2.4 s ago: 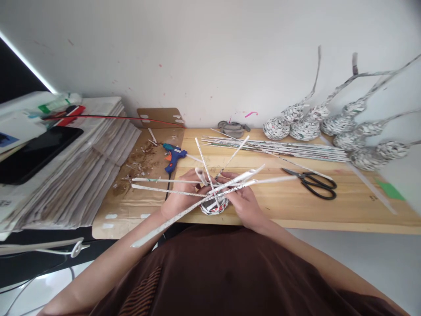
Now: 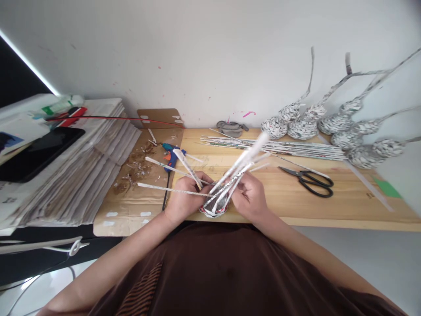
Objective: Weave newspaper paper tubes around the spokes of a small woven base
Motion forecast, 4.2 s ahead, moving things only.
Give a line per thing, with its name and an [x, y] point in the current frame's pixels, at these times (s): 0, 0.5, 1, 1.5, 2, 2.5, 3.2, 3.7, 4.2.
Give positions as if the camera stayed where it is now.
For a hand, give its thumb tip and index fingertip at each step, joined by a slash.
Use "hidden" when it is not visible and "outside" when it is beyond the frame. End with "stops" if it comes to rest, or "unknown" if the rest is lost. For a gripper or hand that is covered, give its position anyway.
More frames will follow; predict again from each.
woven newspaper base with spokes: [214, 202] [218, 204] [219, 205] stops
left hand: [211, 186]/[212, 187] [210, 187]/[210, 191] [215, 190]/[210, 192] [214, 192]/[212, 195] [213, 190]/[212, 193] [213, 190]/[218, 193] [217, 188]/[218, 195] [218, 187]/[220, 189] [220, 193]/[219, 174]
right hand: [226, 183]/[223, 183] [255, 168]/[255, 168] [226, 190]/[224, 183] [223, 186]/[225, 176] [235, 173]/[235, 168] [243, 166]/[239, 176] [229, 190]/[225, 187] [225, 188]/[224, 188] [221, 187]/[223, 184]

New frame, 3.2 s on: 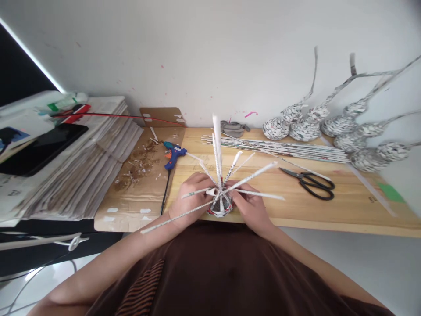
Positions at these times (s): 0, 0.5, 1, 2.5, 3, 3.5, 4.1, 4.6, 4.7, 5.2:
left hand: [217, 187]/[217, 194] [217, 186]/[219, 188] [219, 192]/[219, 174] [218, 190]/[219, 187] [212, 178]/[212, 181] [213, 180]/[214, 184] [216, 185]/[218, 186] [213, 185]/[216, 187] [212, 184]/[215, 187] [217, 183]/[220, 183]
right hand: [228, 189]/[225, 187] [224, 187]/[224, 188] [220, 186]/[223, 184] [220, 189]/[222, 186] [230, 183]/[233, 177] [221, 193]/[220, 193] [226, 188]/[226, 192] [231, 189]/[228, 186] [230, 186]/[229, 184] [238, 181]/[239, 181]

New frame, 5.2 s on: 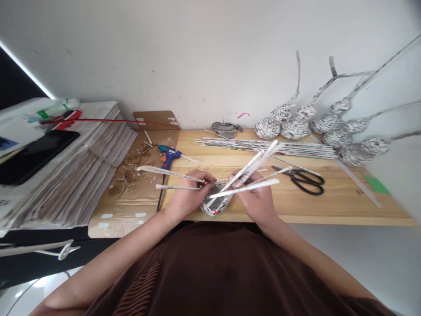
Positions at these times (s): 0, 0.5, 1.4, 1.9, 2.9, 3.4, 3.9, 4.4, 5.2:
left hand: [211, 184]/[214, 183] [212, 184]/[211, 184] [205, 185]/[209, 188] [209, 185]/[211, 185] [207, 185]/[209, 185] [206, 187]/[209, 189] [208, 186]/[206, 192] [203, 186]/[204, 190] [204, 186]/[208, 187]
right hand: [231, 181]/[232, 180] [241, 176]/[238, 177] [247, 192]/[243, 196] [220, 200]/[217, 182] [217, 203]/[211, 189] [215, 205]/[211, 182] [218, 199]/[215, 189] [226, 196]/[212, 194] [223, 191]/[221, 188]

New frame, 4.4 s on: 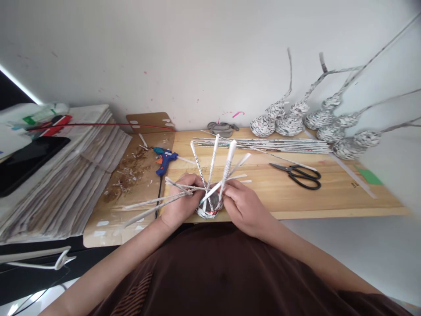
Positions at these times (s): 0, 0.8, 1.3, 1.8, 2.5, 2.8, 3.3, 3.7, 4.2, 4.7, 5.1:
left hand: [201, 187]/[202, 191] [202, 187]/[206, 187] [205, 187]/[208, 190] [206, 186]/[206, 190] [198, 188]/[205, 191] [201, 192]/[204, 196] [210, 193]/[208, 176] [211, 195]/[209, 187] [210, 193]/[205, 192] [208, 194]/[204, 195] [203, 191]/[206, 187]
right hand: [224, 196]/[211, 195] [221, 191]/[219, 188] [221, 192]/[220, 191] [219, 187]/[216, 188] [215, 188]/[212, 186] [213, 187]/[210, 187] [212, 189]/[208, 188] [213, 191]/[209, 190] [213, 191]/[213, 192] [222, 192]/[223, 184] [217, 193]/[214, 194]

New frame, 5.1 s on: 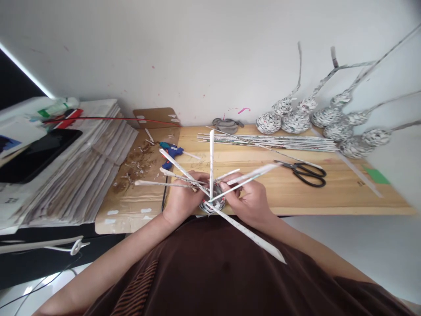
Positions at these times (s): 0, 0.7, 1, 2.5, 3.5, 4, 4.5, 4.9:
left hand: [209, 185]/[211, 181] [210, 188]/[214, 187] [212, 189]/[219, 191] [214, 188]/[213, 192] [211, 184]/[208, 186] unknown
right hand: [223, 187]/[220, 188] [222, 190]/[221, 189] [224, 197]/[219, 186] [229, 191]/[228, 192] [219, 182]/[225, 185] [225, 187]/[227, 183] [232, 180]/[233, 180] [222, 188]/[217, 183]

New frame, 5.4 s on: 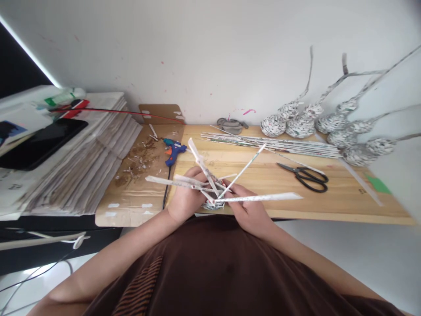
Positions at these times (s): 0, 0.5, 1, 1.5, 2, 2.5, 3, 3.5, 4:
right hand: [226, 196]/[218, 182] [221, 183]/[218, 178] [219, 179]/[222, 175] [218, 181]/[221, 174] [216, 182]/[218, 174] [216, 183]/[219, 177] [217, 200]/[215, 198] [222, 183]/[222, 181] [215, 186]/[217, 183]

